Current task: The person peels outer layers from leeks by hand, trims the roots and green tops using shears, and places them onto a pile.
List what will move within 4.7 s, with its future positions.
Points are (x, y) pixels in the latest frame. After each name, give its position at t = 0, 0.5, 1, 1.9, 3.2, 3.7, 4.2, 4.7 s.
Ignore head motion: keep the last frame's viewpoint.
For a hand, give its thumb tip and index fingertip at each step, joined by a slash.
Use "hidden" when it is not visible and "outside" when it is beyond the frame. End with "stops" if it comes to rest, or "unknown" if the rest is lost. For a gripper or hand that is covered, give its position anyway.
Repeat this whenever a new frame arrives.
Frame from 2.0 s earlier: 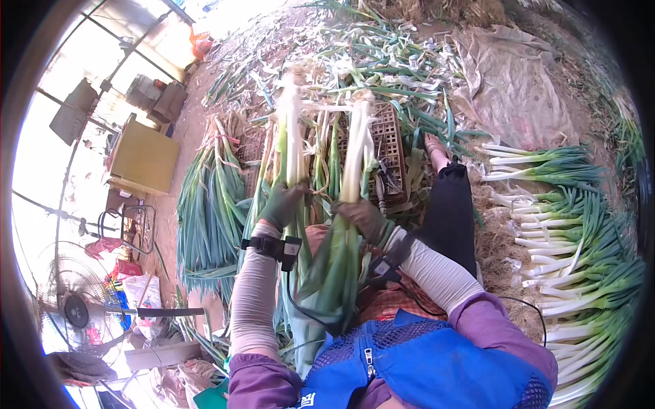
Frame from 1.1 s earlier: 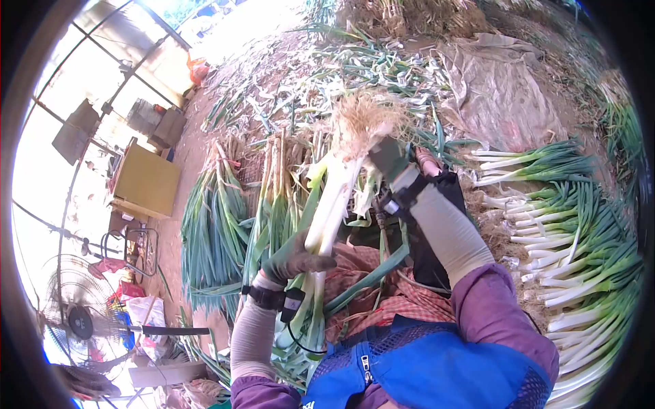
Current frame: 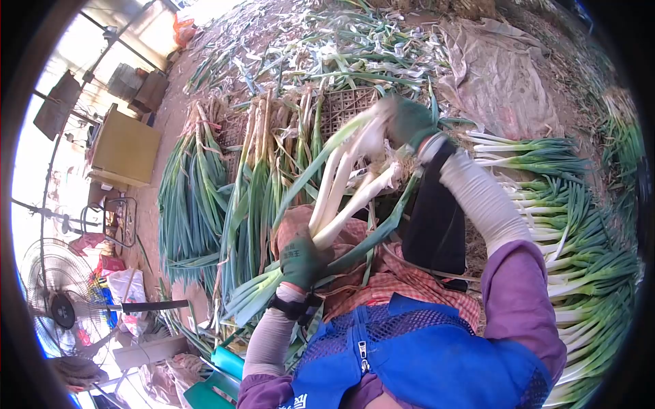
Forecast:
bunch of peeled leeks: (315, 237) (310, 233) (304, 239) (282, 244) (288, 224) (138, 211) (40, 235) (42, 208)
handful of leek peelings: (377, 123) (388, 168) (391, 135) (429, 104) (367, 142) (311, 268) hidden hidden
left hand: (329, 245)/(311, 231) (324, 242)/(314, 218) (320, 250)/(313, 230) (298, 256)/(288, 226) (306, 234)/(292, 213) (127, 195)/(128, 180) unknown
right hand: (384, 120)/(383, 113) (371, 182)/(357, 153) (394, 129)/(391, 110) (425, 74)/(433, 68) (351, 127)/(357, 116) (322, 263)/(312, 252) (183, 78)/(153, 43) (317, 288)/(309, 280)

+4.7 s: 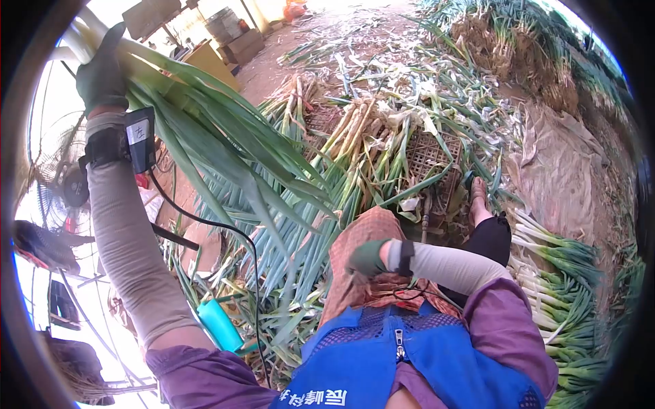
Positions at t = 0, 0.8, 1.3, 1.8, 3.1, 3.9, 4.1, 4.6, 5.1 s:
bunch of peeled leeks: (138, 72) (528, 221) (558, 404) hidden hidden hidden hidden hidden hidden
left hand: (120, 37)/(115, 34) (500, 242)/(527, 250) (555, 308)/(575, 299) (576, 206)/(582, 197) (456, 185)/(449, 184) (491, 214)/(487, 209) (488, 208)/(483, 204) (480, 210)/(474, 206) (494, 220)/(490, 217)
right hand: (362, 281)/(354, 273) (520, 212)/(522, 204) (561, 402)/(570, 394) unknown

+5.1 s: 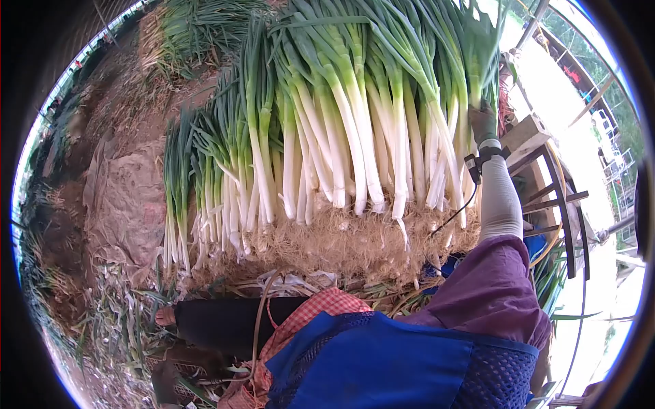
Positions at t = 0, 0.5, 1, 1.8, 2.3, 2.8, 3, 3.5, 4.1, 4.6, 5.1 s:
bunch of peeled leeks: (476, 102) (457, 87) (461, 95) hidden hidden hidden hidden hidden hidden hidden hidden
metal trimming tool with hose: hidden hidden hidden (207, 382) (207, 382) (207, 382) (207, 382) (206, 381) (225, 395) (198, 391) (204, 391)
single leek: hidden hidden hidden outside outside (191, 407) (188, 398) (189, 404) (192, 407) outside outside
left hand: (167, 363)/(168, 366) (173, 350)/(173, 357) (169, 352)/(171, 358) outside outside (208, 405)/(206, 408) (208, 401)/(205, 398) outside (221, 394)/(221, 391) (223, 391)/(223, 389) outside
right hand: (469, 105)/(471, 98) (450, 87)/(448, 75) (462, 88)/(467, 82) (214, 357)/(209, 350) (232, 379)/(213, 365) (225, 381)/(208, 366) (220, 381)/(196, 373) (210, 380)/(186, 373) (238, 398)/(219, 386) (209, 395)/(192, 382) (214, 393)/(197, 383)

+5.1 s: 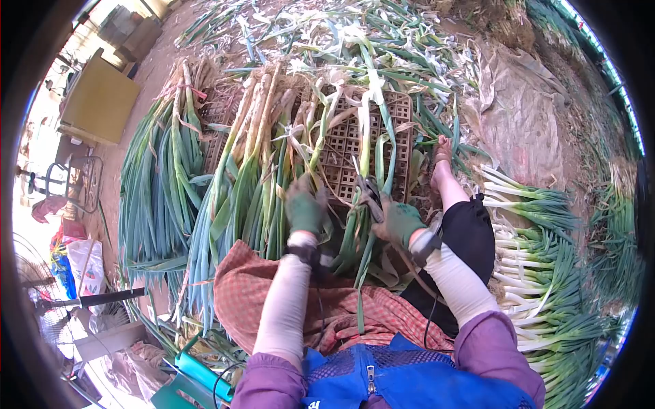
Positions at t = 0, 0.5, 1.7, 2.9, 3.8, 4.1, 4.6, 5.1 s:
metal trimming tool with hose: (372, 201) (375, 219) (369, 200) (361, 222) (351, 182) (359, 210) (360, 225) (345, 168)
single leek: (312, 164) (344, 175) (359, 164) stops
single leek: (299, 158) (299, 158) (305, 160) (344, 171) (348, 165) stops
single leek: hidden hidden (287, 171) (287, 171) (287, 171) (285, 178) (326, 170) (324, 174)
left hand: (326, 193)/(311, 183) (336, 206)/(324, 199) (312, 191)/(291, 176) (337, 204)/(329, 202) (330, 208)/(322, 205) (289, 196)/(277, 189) (320, 182)/(316, 187) (315, 188)/(308, 200)
right hand: (375, 228)/(387, 194) (375, 249)/(388, 212) (375, 228)/(387, 196) (365, 249)/(376, 214) (362, 209)/(370, 175) (366, 236)/(376, 202) (362, 256)/(368, 222) (344, 196)/(360, 171)

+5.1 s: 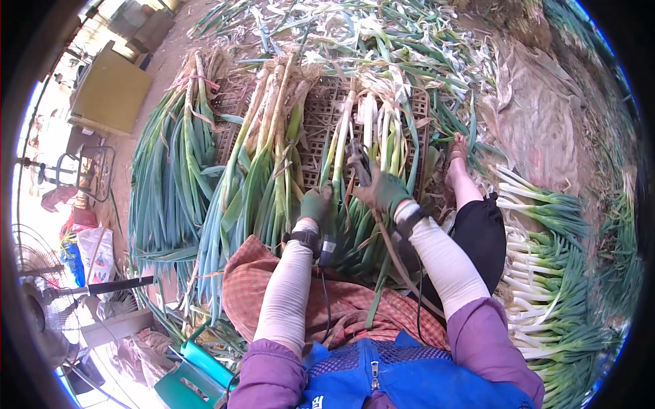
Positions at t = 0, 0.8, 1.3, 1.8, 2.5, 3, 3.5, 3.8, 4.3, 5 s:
metal trimming tool with hose: (359, 164) (351, 194) (364, 233) (349, 203) (337, 155) (342, 155) (353, 164) (361, 172) (358, 195) (363, 194)
single leek: (338, 169) (353, 154) stops
single leek: (290, 148) (301, 164) (330, 171) (323, 175) (323, 173) (335, 174) (336, 175) (346, 165) stops
thick leek: hidden hidden (287, 159) (287, 159) (287, 159) (287, 159) (287, 159) (287, 159) (310, 168) (330, 158)
left hand: (328, 182)/(321, 194) (307, 188)/(296, 185) (334, 194)/(329, 189) (322, 193)/(323, 192) (325, 187)/(322, 188) (333, 193)/(333, 196) (324, 193)/(314, 190) (287, 178)/(275, 173) (322, 183)/(307, 168) (332, 190)/(319, 182)
right hand: (357, 192)/(375, 167) (351, 218)/(368, 185) (364, 264)/(375, 223) (354, 235)/(362, 195) (346, 183)/(355, 150) (352, 181)/(362, 147) (363, 191)/(374, 161) (365, 198)/(381, 169) (360, 224)/(375, 190) (362, 224)/(374, 192)

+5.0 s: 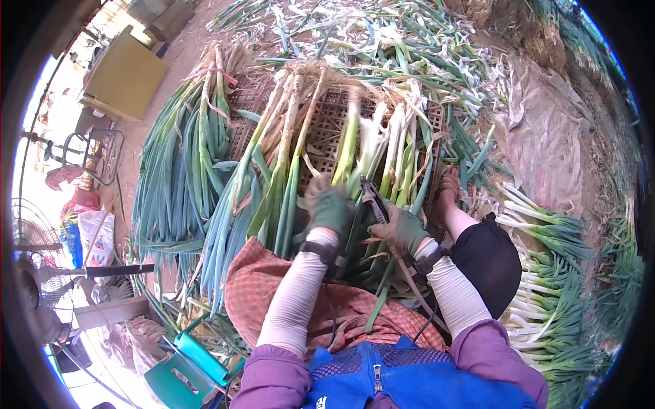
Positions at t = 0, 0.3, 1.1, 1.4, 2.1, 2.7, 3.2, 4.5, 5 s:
metal trimming tool with hose: (375, 202) (376, 207) (388, 213) (376, 227) (363, 168) (360, 160) (354, 150) (352, 216) (344, 212)
slender leek: (294, 169) (294, 169) (294, 169) (294, 169) (294, 169) (294, 169) (294, 169) (314, 162) (323, 169)
left hand: (344, 196)/(332, 186) (326, 189)/(322, 188) (336, 191)/(328, 180) (334, 181)/(335, 178) (347, 191)/(343, 184) (328, 186)/(333, 189) (340, 206)/(343, 202) (319, 186)/(312, 185) (333, 195)/(322, 197)
right hand: (372, 231)/(385, 201) (373, 239)/(386, 214) (381, 243)/(390, 232) (376, 261)/(384, 244) (362, 194)/(376, 189) (357, 190)/(374, 185) (355, 175)/(374, 166) (358, 249)/(369, 230) (347, 239)/(362, 222)

